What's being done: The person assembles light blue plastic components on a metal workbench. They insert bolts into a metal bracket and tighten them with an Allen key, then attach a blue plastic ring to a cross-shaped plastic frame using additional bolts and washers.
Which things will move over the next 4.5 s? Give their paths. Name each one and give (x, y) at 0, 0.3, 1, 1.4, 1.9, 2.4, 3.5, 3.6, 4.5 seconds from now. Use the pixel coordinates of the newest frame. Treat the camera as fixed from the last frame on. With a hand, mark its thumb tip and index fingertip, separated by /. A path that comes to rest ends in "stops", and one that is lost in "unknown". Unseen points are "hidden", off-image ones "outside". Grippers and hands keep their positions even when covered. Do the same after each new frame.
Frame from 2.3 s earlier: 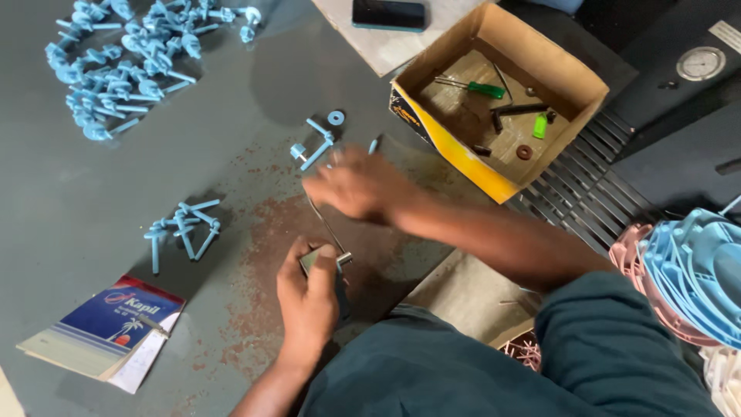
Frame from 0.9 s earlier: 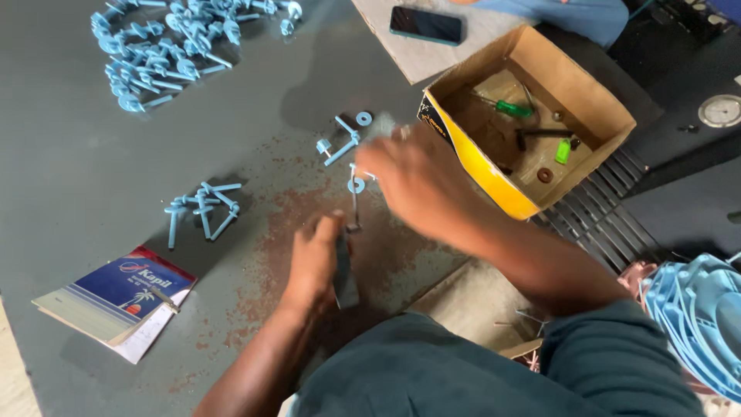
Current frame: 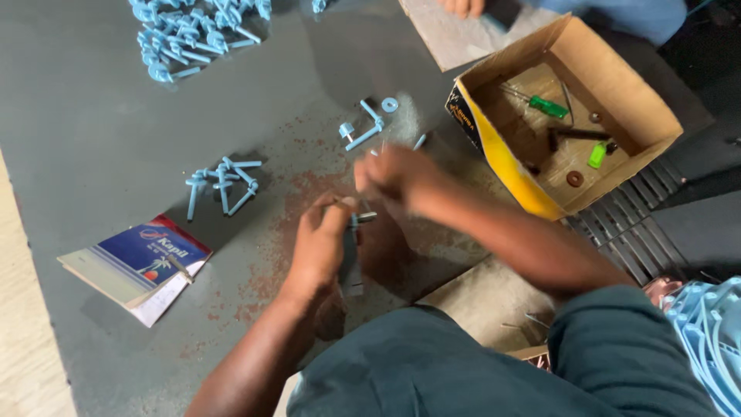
metal block with three holes: (351, 261) (335, 248) (331, 263) (331, 282) (320, 268) (314, 262) (324, 271) (329, 279) (329, 277)
Allen key: (357, 222) (351, 234) (352, 216) (352, 207) (346, 231) (367, 194) (358, 197) stops
blue plastic cap: (353, 220) (327, 208) (331, 214) (342, 238) (326, 223) (315, 219) (324, 240) stops
short metal bolt: (367, 217) (338, 205) (344, 212) (355, 236) (338, 220) (328, 216) (330, 234) (338, 238) (355, 236)
left hand: (345, 200)/(353, 212) (318, 189)/(327, 199) (320, 200)/(331, 208) (336, 218)/(346, 233) (315, 207)/(327, 216) (305, 202)/(314, 211) (317, 227)/(322, 235) (312, 226)/(322, 228) (306, 226)/(311, 219)
right hand: (370, 179)/(358, 178) (383, 267)/(385, 267) (359, 213)/(369, 207) (346, 182)/(360, 176) (360, 241)/(361, 240) (373, 202)/(384, 196) (336, 234)/(341, 232) (336, 242)/(338, 242) (325, 246)/(324, 229)

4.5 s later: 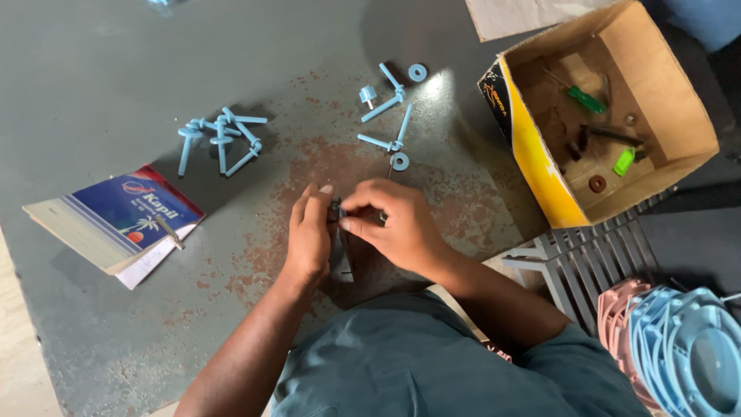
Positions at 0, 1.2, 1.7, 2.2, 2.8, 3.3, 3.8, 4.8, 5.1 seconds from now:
metal block with three holes: (339, 251) (321, 235) (325, 233) (321, 227) (314, 212) (322, 221) (321, 222) (322, 227) (323, 229)
Allen key: (390, 173) (390, 173) (390, 173) (390, 173) (386, 234) (398, 248) (386, 238) (335, 208) (342, 215)
blue plastic cap: (339, 210) (330, 135) stops
blue plastic cap: (367, 94) (302, 204) (298, 201) (289, 193) hidden hidden hidden (315, 182) (320, 187)
short metal bolt: (370, 104) (300, 207) (298, 201) (302, 184) (297, 173) (326, 181) (318, 182) (322, 180) (327, 185)
left hand: (322, 195)/(326, 188) (284, 174)/(305, 175) (293, 172)/(312, 184) (273, 168)/(299, 183) (275, 167)/(293, 171) (310, 170)/(321, 170) (306, 170)/(309, 169) (331, 189)/(312, 169) (335, 190)/(321, 175)
right hand: (347, 222)/(348, 203) (323, 203)/(318, 189) (324, 198)/(321, 187) (340, 237)/(348, 183) (393, 303)/(391, 275) (421, 287)/(402, 269) (394, 257)/(386, 245) (360, 251)/(354, 217) (359, 243)/(356, 230)

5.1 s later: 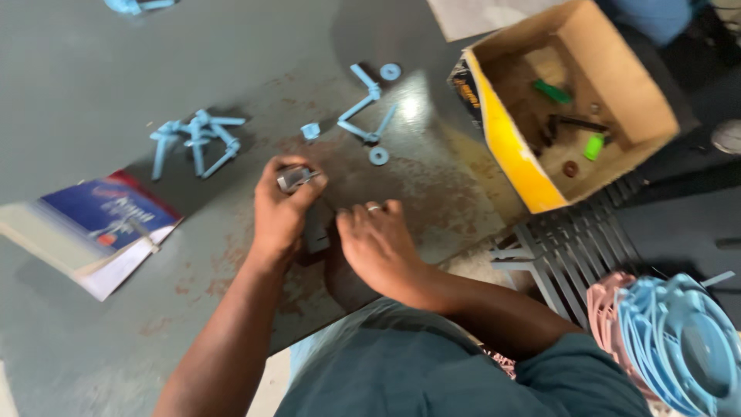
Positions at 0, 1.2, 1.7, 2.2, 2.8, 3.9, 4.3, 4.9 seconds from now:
metal block with three holes: (310, 220) (315, 226) (309, 226) (319, 222) (370, 238) (358, 228) (362, 232) (355, 232)
Allen key: (330, 204) (349, 211) (335, 206) (341, 207) (383, 207) (373, 217) (395, 141) (387, 156)
short metal bolt: (314, 174) (318, 178) (316, 177) (326, 173) (380, 197) (368, 188) (374, 191) (368, 189)
left hand: (321, 180)/(306, 166) (304, 168)/(310, 166) (305, 168)/(305, 168) (317, 161)/(305, 178) (369, 186)/(361, 186) (358, 171)/(352, 175) (367, 170)/(359, 178) (363, 166)/(353, 177)
right hand: (348, 231)/(344, 219) (366, 237)/(376, 238) (340, 239)/(358, 240) (350, 245)/(363, 248) (385, 217)/(373, 212) (384, 252)/(386, 247) (397, 106)/(396, 106) (420, 145)/(414, 143)

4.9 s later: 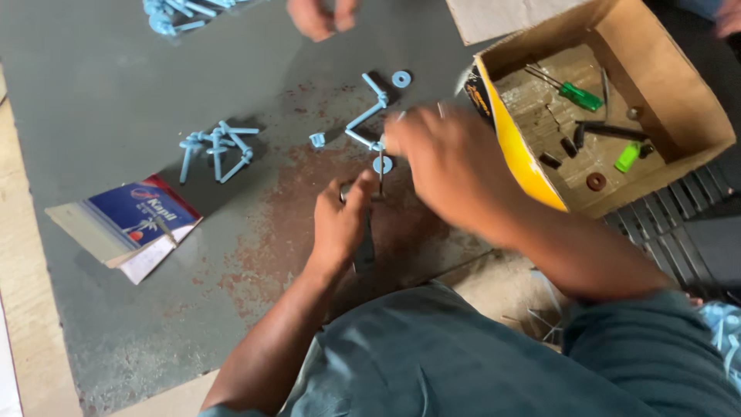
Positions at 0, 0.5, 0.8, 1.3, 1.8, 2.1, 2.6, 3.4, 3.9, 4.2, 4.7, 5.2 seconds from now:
metal block with three holes: (364, 241) (343, 243) (340, 262) (303, 265) (309, 257) (305, 239) (335, 237) (334, 246) (301, 257) (271, 256) (345, 249) (326, 262)
Allen key: (381, 168) (368, 180) (368, 165) (367, 143) (360, 145) (360, 209) (368, 213) (363, 179) (371, 208) (375, 221) (374, 207) (374, 207)
blue plastic cap: hidden hidden hidden hidden hidden hidden (337, 191) (312, 206) (294, 218) (278, 215) (326, 218) (328, 222)
short metal bolt: (377, 198) (365, 189) (391, 192) (361, 192) (364, 190) (346, 179) (351, 189) (355, 199) (314, 214) (301, 211) (337, 227) hidden
left hand: (369, 175)/(365, 186) (352, 170)/(357, 180) (371, 172)/(370, 178) (340, 166)/(352, 179) (345, 168)/(344, 175) (328, 156)/(336, 166) (334, 166)/(342, 176) (340, 179)/(343, 191) (278, 192)/(295, 198) (266, 199)/(279, 198) (313, 203)/(318, 206) (313, 199)/(329, 210)
right hand: (419, 155)/(412, 153) (413, 175)/(407, 175) (360, 143)/(367, 136) (385, 126)/(384, 129) (369, 119)/(369, 121) (366, 242)/(378, 243) (388, 240)/(388, 237) (389, 189)/(395, 193) (391, 167)/(401, 168) (389, 192)/(390, 191) (351, 230)/(350, 224) (529, 137)/(555, 112)

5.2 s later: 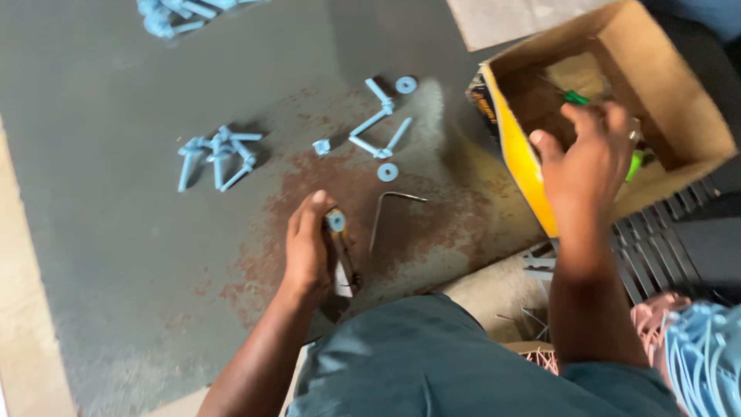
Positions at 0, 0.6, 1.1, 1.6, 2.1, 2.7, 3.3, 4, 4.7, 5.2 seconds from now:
metal block with three holes: (339, 261) (327, 263) (334, 215) (339, 247) stops
blue plastic cap: (336, 220) (335, 228) (414, 154) (407, 169) (416, 160) (414, 162) (413, 163) (396, 163) (381, 161) (346, 102)
blue L-shaped plastic rod: (383, 152) (383, 152) (383, 152) (391, 147) (416, 144) (391, 161) (360, 162) (356, 168) (347, 163) (315, 112)
blue plastic washer: (387, 171) (387, 171) (387, 171) (414, 151) (442, 131) (392, 145) (342, 160) (340, 167) (328, 162) (300, 117)
left hand: (320, 196)/(335, 208) (326, 205)/(329, 211) (361, 207)/(329, 201) (386, 161)/(374, 136) (402, 168)/(392, 153) (387, 153)/(383, 140) (358, 156)/(357, 154) (361, 162)/(356, 158) (346, 159)/(343, 160) (317, 116)/(306, 113)
right hand: (541, 141)/(569, 117) (339, 238)/(344, 223) (413, 159)/(414, 146) (403, 175)/(407, 163) (450, 135)/(447, 118) (392, 175)/(393, 150) (409, 173)/(409, 157) (405, 170)/(402, 156) (425, 198)/(407, 210) (422, 153)/(402, 144)

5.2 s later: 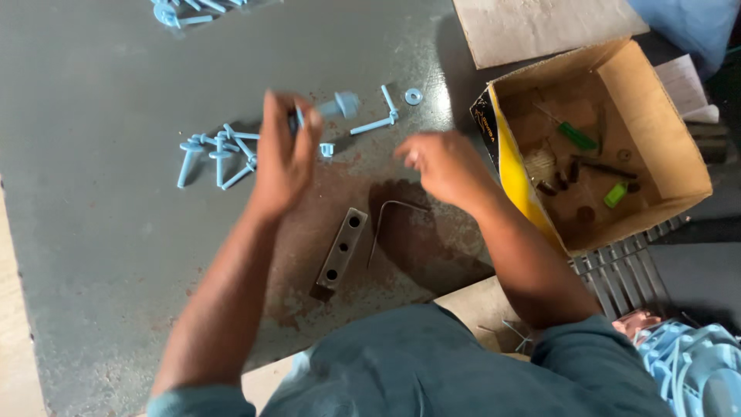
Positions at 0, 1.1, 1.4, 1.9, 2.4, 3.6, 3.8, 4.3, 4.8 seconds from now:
blue plastic cap: (326, 149) hidden hidden (325, 147) (374, 138) (354, 165) (354, 171) outside hidden
blue plastic cap: (346, 104) (279, 12) stops
blue L-shaped plastic rod: (315, 112) outside stops
blue L-shaped plastic rod: (390, 118) (368, 117) (381, 129) (276, 139) (303, 153) (319, 166) (323, 175) outside hidden
blue plastic washer: (413, 96) (418, 128) (409, 131) hidden hidden hidden hidden hidden hidden
left hand: (315, 117)/(303, 113) (376, 121)/(366, 100) (390, 134)/(383, 114) (264, 117)/(276, 115) (301, 152)/(289, 148) (315, 167)/(295, 169) (320, 178)/(301, 176) (307, 181)/(279, 144) (351, 217)/(356, 191)
right hand: (418, 159)/(398, 148) (420, 137)/(426, 111) (416, 143)/(419, 119) (327, 146)/(315, 120) (371, 154)/(376, 131) (390, 178)/(361, 166) (375, 173)/(354, 142) outside (403, 206)/(389, 192)

